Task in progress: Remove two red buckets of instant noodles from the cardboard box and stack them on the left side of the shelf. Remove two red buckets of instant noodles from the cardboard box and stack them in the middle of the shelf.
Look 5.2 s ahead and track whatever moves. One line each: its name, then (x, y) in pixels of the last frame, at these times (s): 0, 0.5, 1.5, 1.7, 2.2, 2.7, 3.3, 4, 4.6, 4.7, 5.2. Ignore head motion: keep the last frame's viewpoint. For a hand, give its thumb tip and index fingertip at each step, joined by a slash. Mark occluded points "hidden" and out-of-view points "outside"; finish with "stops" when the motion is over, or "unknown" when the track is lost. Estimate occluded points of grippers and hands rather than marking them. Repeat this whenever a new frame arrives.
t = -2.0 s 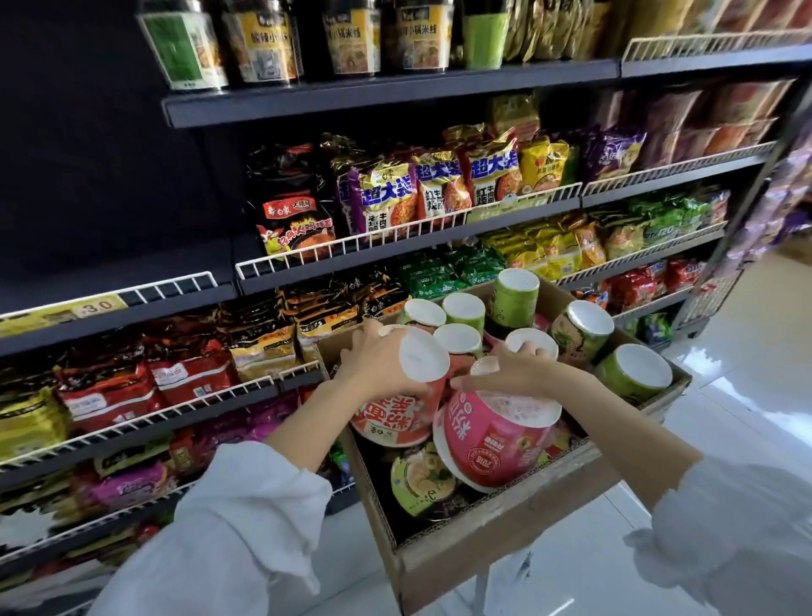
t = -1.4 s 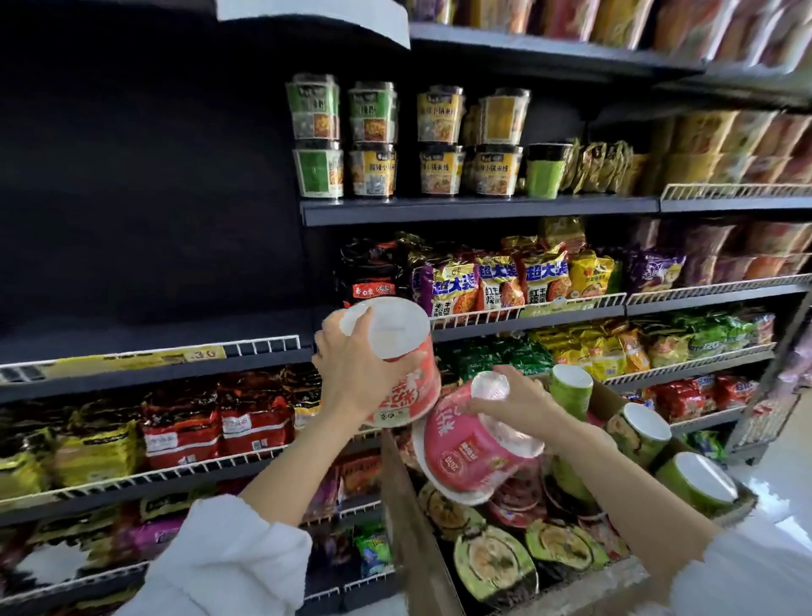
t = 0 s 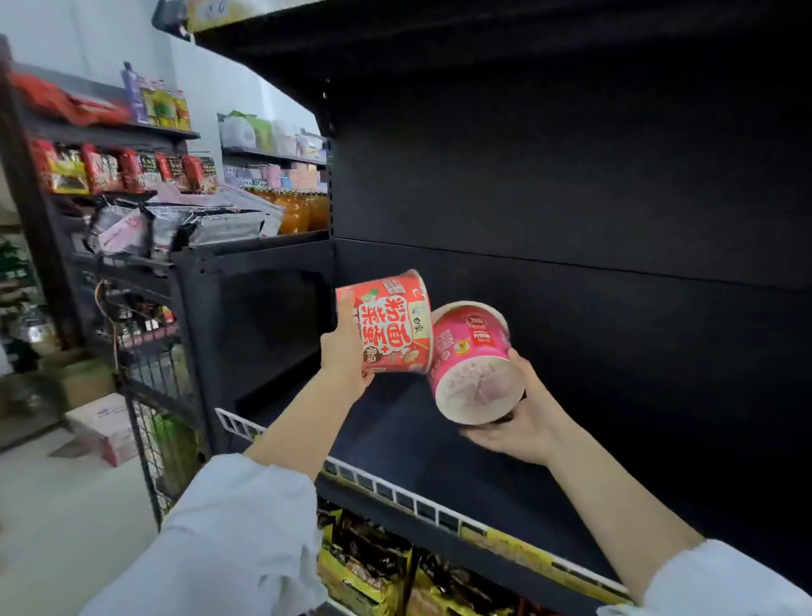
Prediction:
red noodle bowl: (386, 325) (339, 319) (352, 369) stops
pink noodle bowl: (472, 362) (405, 296) (365, 321) (365, 321) (347, 308) (354, 315) stops
left hand: (352, 297)/(372, 325) (307, 316)/(340, 346) (317, 295)/(325, 302) (316, 297)/(322, 302) (345, 332)/(346, 322) (578, 576)/(592, 567) unknown
right hand: (498, 350)/(474, 384) (402, 296)/(404, 311) (330, 344)/(373, 331) (325, 344)/(372, 331) (372, 353)/(371, 335) (640, 596)/(611, 579) unknown

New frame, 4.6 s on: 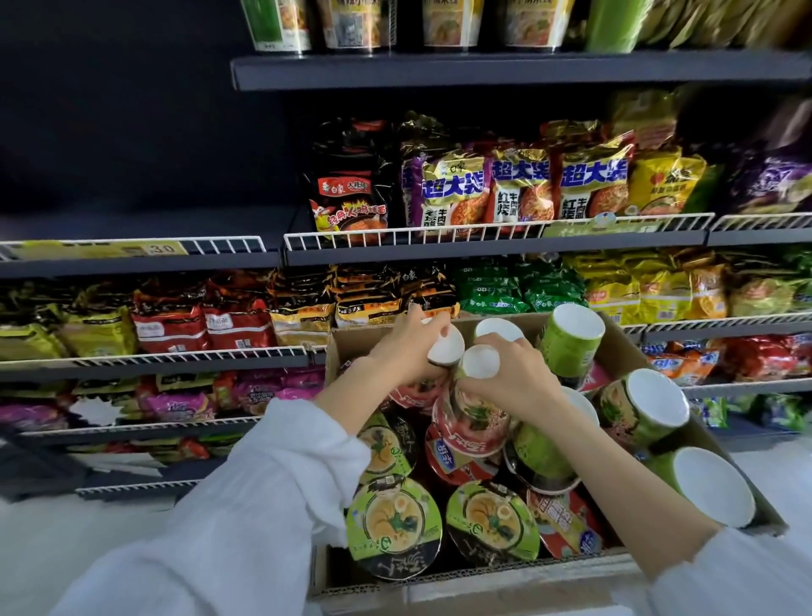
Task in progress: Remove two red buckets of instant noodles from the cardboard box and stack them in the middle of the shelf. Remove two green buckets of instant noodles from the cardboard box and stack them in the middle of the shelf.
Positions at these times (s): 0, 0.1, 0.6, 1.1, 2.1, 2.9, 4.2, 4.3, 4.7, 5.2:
red and green noodle cup: (429, 362) (411, 351) (162, 242) (33, 174) (154, 116) (124, 109) (136, 116) stops
red and green noodle cup: (472, 400) (466, 389) (263, 273) (131, 187) (219, 161) (162, 177) stops
green noodle cup with black rim: (499, 333) (499, 333) (499, 333) (499, 333) (499, 333) (499, 333) (499, 333) (499, 333) (499, 333) (499, 366)
left hand: (437, 370)/(441, 334) (434, 359)/(419, 295) (192, 242)/(130, 222) outside/(20, 183) (177, 136)/(168, 139) (148, 133)/(127, 126) (126, 173)/(134, 166) (148, 188)/(155, 185) (334, 283)/(342, 285) (512, 368)/(519, 325)
right hand: (463, 380)/(475, 336) (456, 365)/(467, 321) (295, 233)/(339, 256) (145, 173)/(157, 192) (206, 184)/(235, 164) (153, 198)/(179, 175) (163, 176)/(158, 171) (185, 196)/(184, 192) (377, 311)/(383, 299) (514, 411)/(551, 373)

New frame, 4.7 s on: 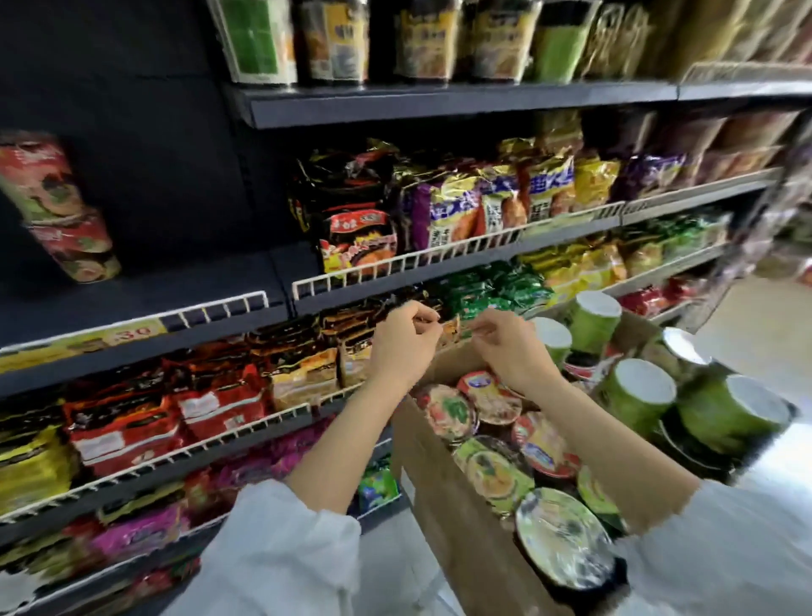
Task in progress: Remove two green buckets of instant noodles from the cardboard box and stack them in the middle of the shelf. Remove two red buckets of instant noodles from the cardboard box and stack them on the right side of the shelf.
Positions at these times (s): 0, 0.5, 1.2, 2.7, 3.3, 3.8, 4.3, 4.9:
green noodle cup with black rim: (549, 342) (572, 355) (471, 290) outside outside stops
green noodle cup with black rim: hidden (632, 405) (512, 329) (62, 277) (62, 288) (45, 281) stops
left hand: (436, 318)/(441, 318) (577, 355)/(563, 317) (480, 294)/(429, 257) outside (31, 235)/outside (3, 264)/outside (329, 341)/(340, 343) (567, 430)/(534, 415)
right hand: (476, 336)/(469, 323) (607, 390)/(603, 350) (519, 301)/(531, 287) (31, 312)/(84, 267) (38, 302)/(76, 260) (55, 273)/(66, 254) (351, 351)/(341, 352) (576, 416)/(564, 376)

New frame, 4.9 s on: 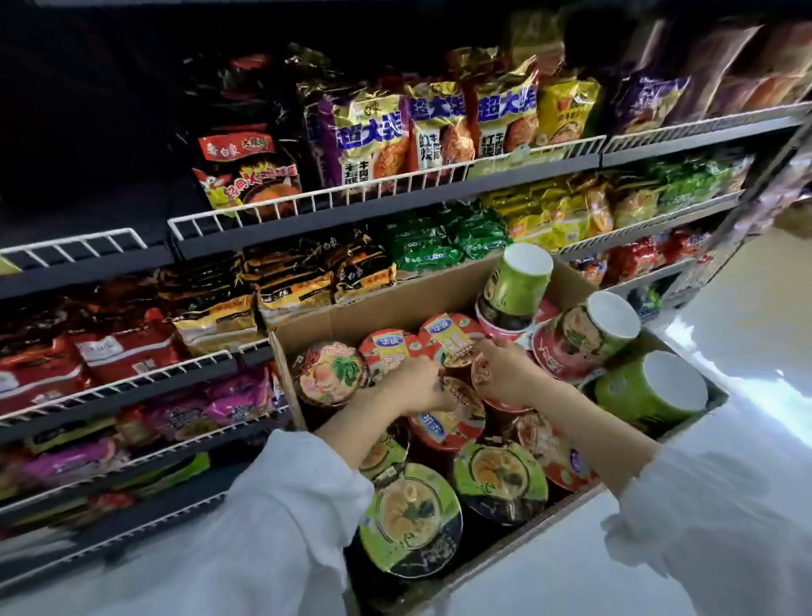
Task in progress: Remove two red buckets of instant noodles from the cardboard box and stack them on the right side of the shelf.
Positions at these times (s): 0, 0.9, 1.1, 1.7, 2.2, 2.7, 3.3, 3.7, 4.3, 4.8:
red noodle cup: (445, 414) (420, 368) (364, 312) outside outside (49, 108) (119, 100) (87, 93) stops
red noodle cup: (500, 384) (475, 365) (425, 315) (48, 191) (92, 139) (136, 159) (140, 167) (116, 160) (124, 158) (124, 158)
left hand: (458, 403)/(434, 382) (451, 368)/(412, 313) (392, 301)/(354, 255) outside outside (25, 72)/(4, 53) (95, 73)/(96, 48) (44, 65)/(51, 37) (48, 221)/(69, 225) (378, 354)/(370, 334)
right hand: (474, 387)/(475, 341) (460, 382)/(473, 319) (412, 321)/(419, 259) outside (7, 105)/(61, 94) (88, 149)/(104, 113) (87, 131)/(119, 111) (71, 123)/(93, 95) (123, 229)/(124, 221) (412, 362)/(412, 341)

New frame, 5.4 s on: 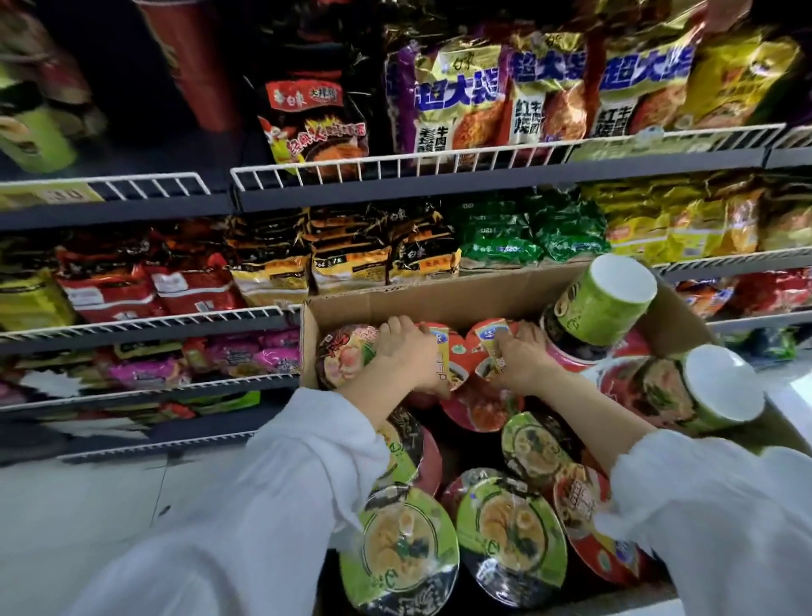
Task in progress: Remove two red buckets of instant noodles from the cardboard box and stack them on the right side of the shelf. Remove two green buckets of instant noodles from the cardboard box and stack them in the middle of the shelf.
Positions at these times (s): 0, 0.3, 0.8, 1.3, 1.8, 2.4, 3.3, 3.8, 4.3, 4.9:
red noodle cup: (439, 359) (441, 360) (447, 355) (435, 357) (206, 206) (27, 63) (171, 52) stops
red noodle cup: (492, 352) (494, 348) (504, 347) (487, 355) (314, 243) (128, 84) (190, 129) (198, 126) stops
red and green noodle cup: (689, 390) (689, 390) (689, 390) (689, 390) (689, 390) (689, 390) (689, 390) (689, 390) (689, 390) (655, 394)
left hand: (456, 395)/(415, 322) (462, 387)/(423, 322) (469, 385)/(435, 315) (459, 366)/(413, 296) (209, 205)/(147, 163) outside (159, 25)/(142, 0) (99, 48)/(111, 44) (279, 274)/(297, 268) (635, 342)/(651, 275)
right hand: (486, 377)/(503, 342) (480, 375)/(497, 347) (492, 381)/(510, 333) (462, 378)/(484, 323) (279, 227)/(306, 174) (60, 51)/(121, 38) (147, 107)/(210, 57) (175, 97)/(192, 64) (338, 307)/(339, 292) (667, 368)/(685, 335)

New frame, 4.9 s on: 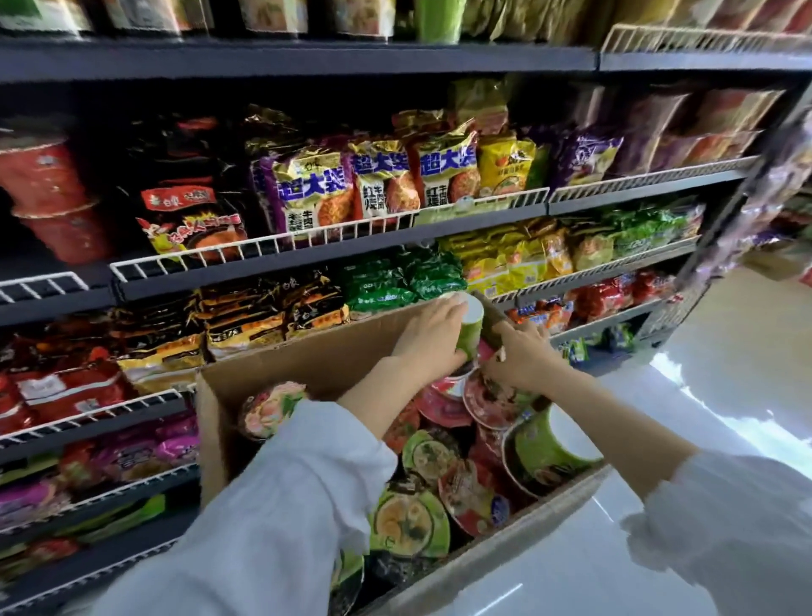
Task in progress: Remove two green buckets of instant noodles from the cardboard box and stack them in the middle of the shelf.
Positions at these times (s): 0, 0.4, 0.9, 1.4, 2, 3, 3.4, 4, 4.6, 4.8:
green noodle cup with black rim: (459, 333) (454, 335) (397, 326) (42, 306) outside outside outside outside outside outside
red and green noodle cup: (501, 387) (501, 387) (464, 351) (159, 298) outside outside outside outside outside outside
left hand: (461, 348)/(463, 299) (449, 336)/(476, 294) (419, 329)/(402, 276) outside outside outside outside outside outside outside
right hand: (485, 361)/(495, 336) (498, 389)/(492, 335) (454, 343)/(469, 300) (137, 253)/(198, 290) outside outside/(4, 198) outside/(12, 224) outside outside outside

